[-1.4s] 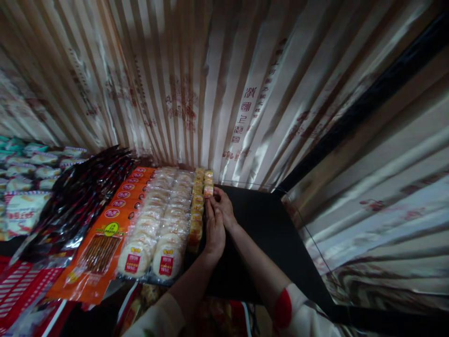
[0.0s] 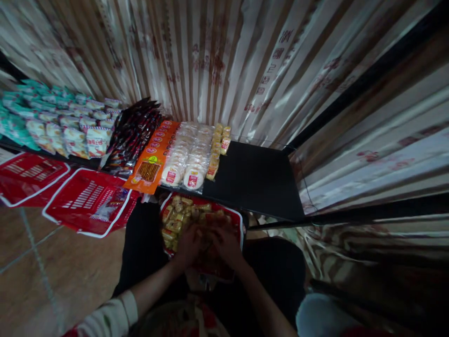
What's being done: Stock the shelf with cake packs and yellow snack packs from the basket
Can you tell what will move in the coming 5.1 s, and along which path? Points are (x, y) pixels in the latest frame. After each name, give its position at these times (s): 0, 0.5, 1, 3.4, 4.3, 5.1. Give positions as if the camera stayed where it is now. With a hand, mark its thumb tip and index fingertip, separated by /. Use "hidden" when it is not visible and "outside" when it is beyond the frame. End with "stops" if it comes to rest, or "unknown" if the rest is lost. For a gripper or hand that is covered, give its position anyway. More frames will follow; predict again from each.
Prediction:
small yellow cake pack: hidden hidden hidden (208, 233) (215, 251) (236, 181)
left hand: (197, 233)/(202, 228) (183, 240)/(180, 228) (190, 245)/(184, 227) unknown
right hand: (213, 235)/(209, 231) (208, 255)/(204, 247) (213, 276)/(206, 257) (219, 246)/(218, 239) (222, 269)/(225, 263) (238, 188)/(238, 186)

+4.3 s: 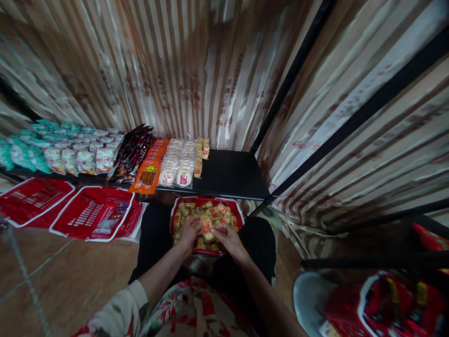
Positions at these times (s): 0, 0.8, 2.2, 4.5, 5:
small yellow cake pack: (207, 227) (217, 174) (208, 152) stops
left hand: (204, 220)/(201, 217) (212, 178)/(214, 174) (213, 157)/(209, 155) unknown
right hand: (212, 229)/(215, 231) (217, 176)/(218, 176) (209, 153)/(209, 149) (194, 208)/(191, 202) unknown

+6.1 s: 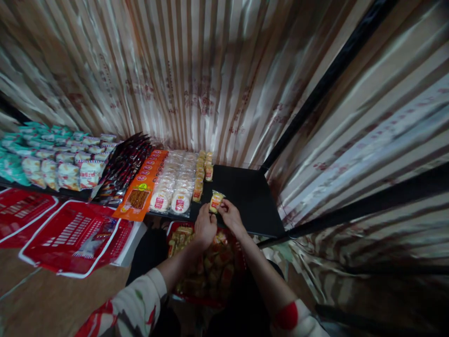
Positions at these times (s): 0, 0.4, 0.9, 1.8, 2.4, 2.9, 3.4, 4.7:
small yellow cake pack: (216, 201) (214, 185) (209, 178) stops
left hand: (212, 215)/(210, 204) (216, 196)/(215, 189) (213, 187)/(212, 181) (215, 191)/(212, 184) (199, 247)/(203, 235) (174, 257)/(172, 246) (173, 256)/(176, 248) (199, 260)/(210, 237)
right hand: (217, 207)/(216, 204) (215, 190)/(214, 187) (211, 184)/(212, 175) (213, 183)/(214, 177) (205, 232)/(201, 224) (180, 256)/(176, 250) unknown

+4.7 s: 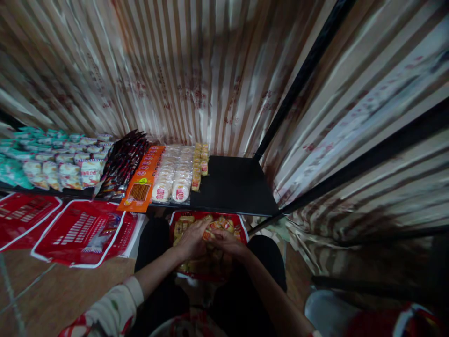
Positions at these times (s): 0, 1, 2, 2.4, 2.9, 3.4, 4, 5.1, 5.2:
small yellow cake pack: (209, 234) (213, 201) (206, 175) stops
left hand: (201, 241)/(210, 220) (207, 208)/(207, 198) (209, 182)/(206, 177) (210, 182)/(208, 177) (212, 184)/(211, 177) (215, 208)/(217, 199) (188, 243)/(189, 237) (189, 241)/(185, 232) (189, 238)/(185, 231)

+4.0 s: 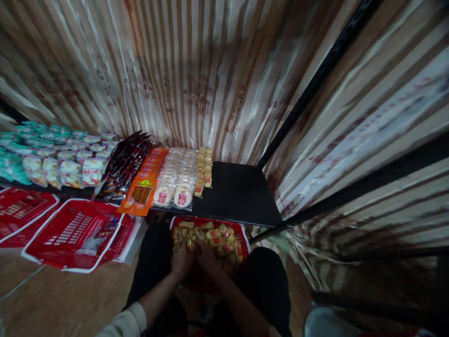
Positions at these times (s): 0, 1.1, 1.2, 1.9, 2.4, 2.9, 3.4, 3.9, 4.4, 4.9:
small yellow cake pack: hidden (190, 245) (190, 242) (204, 235) (210, 227) (216, 198) (209, 186) stops
left hand: (188, 250)/(189, 243) (189, 248)/(184, 238) (189, 245)/(186, 238) (202, 237)/(199, 239) (211, 239)/(208, 239) (211, 217)/(211, 218) (211, 197)/(212, 192) (209, 196)/(210, 190) stops
right hand: (197, 247)/(191, 242) (203, 252)/(196, 245) (202, 251)/(197, 243) (214, 235)/(212, 231) (214, 232)/(215, 227) (218, 200)/(217, 194) (212, 186)/(211, 180) stops

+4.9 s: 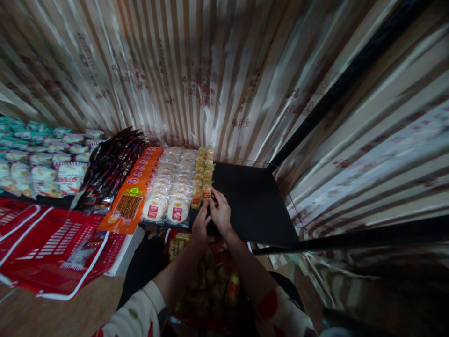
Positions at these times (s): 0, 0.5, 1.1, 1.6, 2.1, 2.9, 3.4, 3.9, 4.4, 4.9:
left hand: (205, 209)/(210, 200) (205, 208)/(208, 199) (204, 207)/(209, 200) (207, 202)/(210, 200) (205, 201)/(208, 198) (204, 202)/(207, 197) (206, 204)/(212, 200) (186, 261)/(192, 253) (186, 282)/(192, 279) (211, 288)/(217, 281)
right hand: (213, 199)/(211, 189) (213, 195)/(215, 185) (216, 177)/(214, 173) unknown

